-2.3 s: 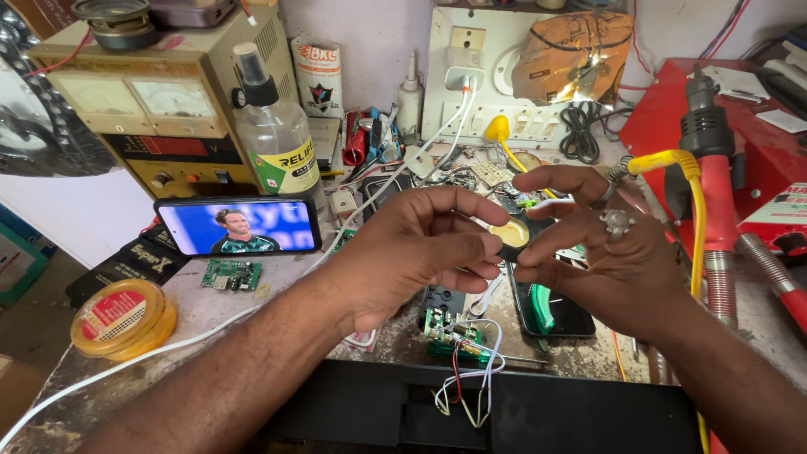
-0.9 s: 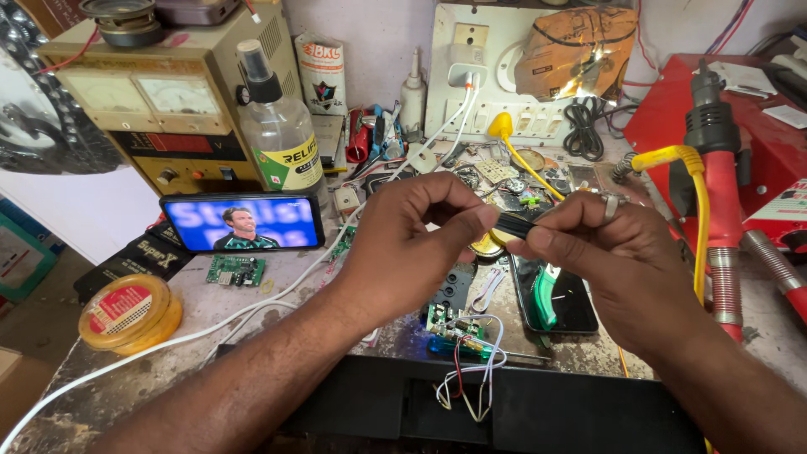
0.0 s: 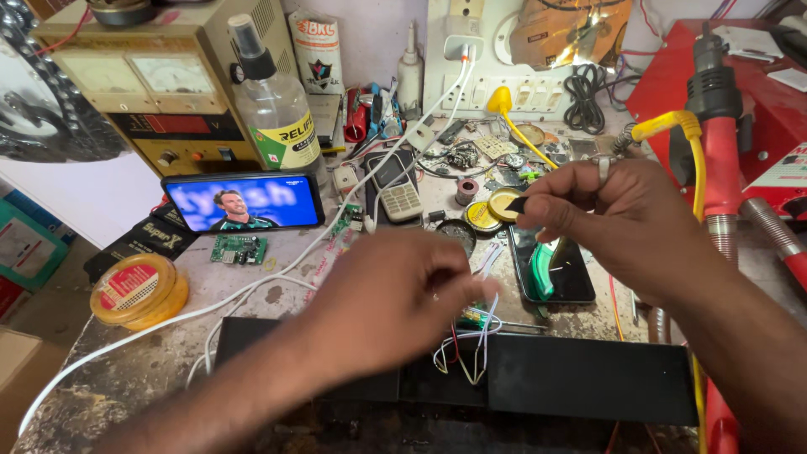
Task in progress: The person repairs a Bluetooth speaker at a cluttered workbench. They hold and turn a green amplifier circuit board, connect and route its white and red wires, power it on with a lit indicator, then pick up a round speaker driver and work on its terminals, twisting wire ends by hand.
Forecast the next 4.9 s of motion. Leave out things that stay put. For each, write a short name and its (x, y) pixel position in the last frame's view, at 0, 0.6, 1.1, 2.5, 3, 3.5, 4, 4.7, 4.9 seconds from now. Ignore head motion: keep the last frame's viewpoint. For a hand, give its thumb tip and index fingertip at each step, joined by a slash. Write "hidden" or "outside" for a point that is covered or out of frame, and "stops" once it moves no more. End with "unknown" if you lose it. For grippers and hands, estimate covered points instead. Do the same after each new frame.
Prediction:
strip of black electrical tape: (518, 204) (497, 304) hidden hidden (494, 294) (490, 292) stops
thin white and red wires: (470, 344) (459, 328) (466, 314) (467, 309) (471, 309) (475, 308) (481, 294) (483, 301) (481, 306)
left hand: (485, 292)/(447, 294) (486, 284)/(488, 288) (486, 261)/(489, 264) (480, 315)/(471, 290) (481, 320)/(480, 305) (484, 315)/(469, 294) (473, 304)/(455, 248) stops
right hand: (531, 210)/(525, 213) (521, 311)/(513, 309) (499, 304)/(484, 301) (498, 300)/(490, 297) (505, 303)/(494, 298) (501, 286)/(490, 289) (500, 290)/(491, 296) (501, 298)/(494, 298) (499, 300)/(491, 299)

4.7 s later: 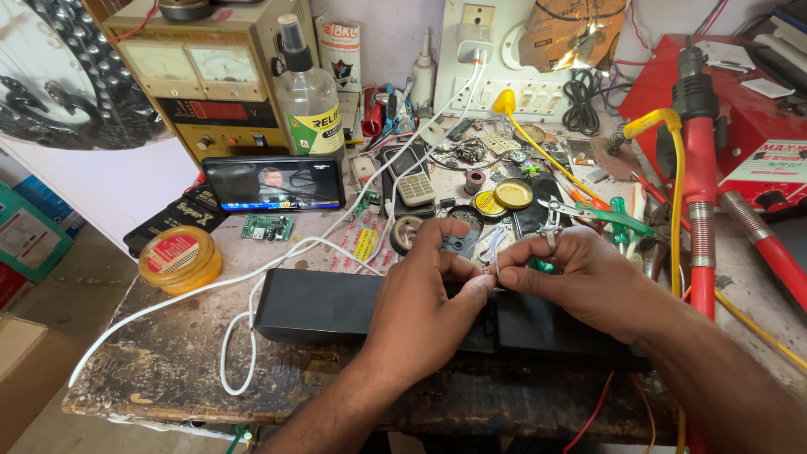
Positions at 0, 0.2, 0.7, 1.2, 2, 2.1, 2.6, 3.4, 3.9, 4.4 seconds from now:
strip of black electrical tape: (494, 272) (493, 272) (492, 271) hidden hidden hidden (504, 273) (507, 283) (515, 285) (515, 288)
thin white and red wires: (489, 280) (487, 284) (489, 276) (483, 278) (485, 287) (481, 286) (469, 298) (473, 300) (474, 304) (468, 308)
left hand: (484, 282)/(460, 231) (485, 283)/(461, 229) (486, 284)/(459, 234) (488, 283)/(456, 236) (470, 270)/(467, 227) (475, 259)/(473, 221) (494, 258)/(492, 228) (477, 277)/(489, 269) (479, 270)/(486, 267) (484, 271)/(485, 265)
right hand: (505, 280)/(497, 281) (503, 281)/(495, 281) (505, 280)/(497, 278) (502, 279)/(499, 249) (502, 279)/(500, 239) (502, 279)/(499, 239) (494, 289)/(496, 240) (501, 307)/(498, 243) (506, 309)/(520, 259) (491, 309)/(528, 264)

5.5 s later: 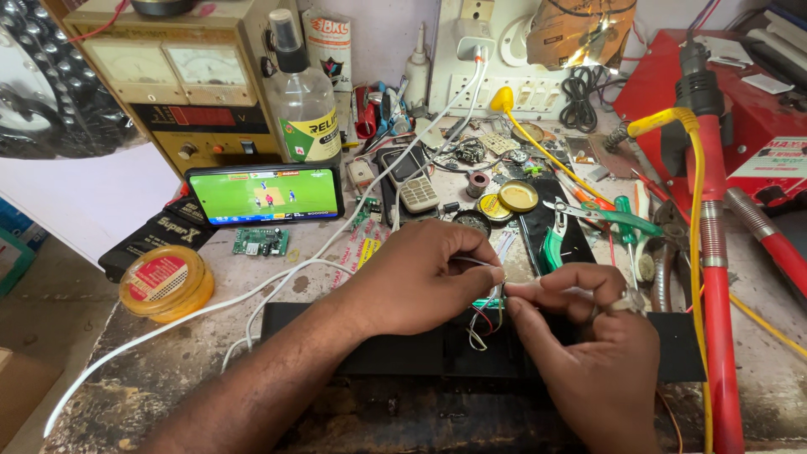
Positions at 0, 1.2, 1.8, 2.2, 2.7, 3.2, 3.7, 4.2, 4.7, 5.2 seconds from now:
strip of black electrical tape: (503, 291) (517, 282) (513, 282) (516, 284) (519, 286) (522, 289) (528, 296) (527, 297) (540, 301) (539, 295)
left hand: (496, 279)/(489, 277) (501, 283)/(500, 273) (498, 282)/(490, 273) (503, 288)/(488, 276) (497, 282)/(511, 243) (511, 290)/(528, 256) (516, 301)/(527, 259) (512, 304)/(528, 260) (512, 305)/(527, 261) (514, 294)/(526, 252)
right hand: (520, 303)/(549, 283) (512, 289)/(550, 284) (511, 292)/(540, 284) (507, 288)/(531, 274) (528, 292)/(555, 286) (531, 292)/(522, 242) (546, 290)/(547, 248) (543, 289)/(552, 245) (528, 321)/(548, 260) (526, 309)/(547, 265)

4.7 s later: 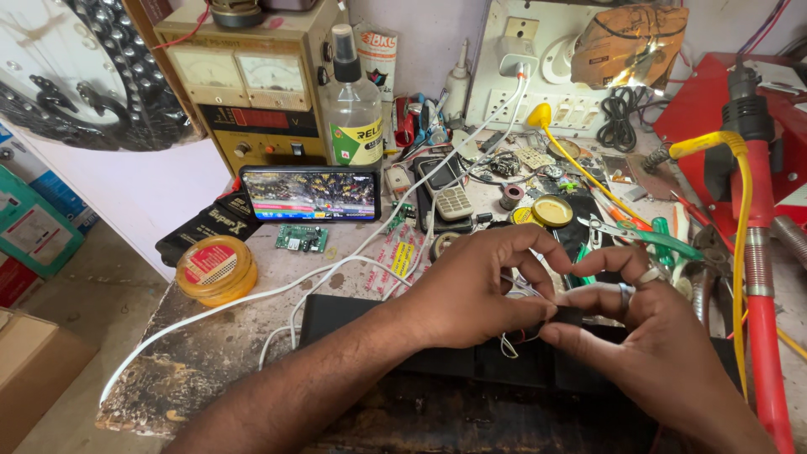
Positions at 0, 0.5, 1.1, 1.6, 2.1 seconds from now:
thin white and red wires: (517, 334) (519, 325) (517, 330) (528, 313) (534, 306)
left hand: (540, 317)/(557, 273) (543, 306)/(557, 265) (537, 308)/(534, 302) (556, 336)/(543, 317) (547, 325)/(542, 313)
right hand: (553, 335)/(577, 276) (553, 322)/(577, 281) (550, 320)/(583, 285) (579, 322)/(597, 290) (565, 318)/(612, 305)

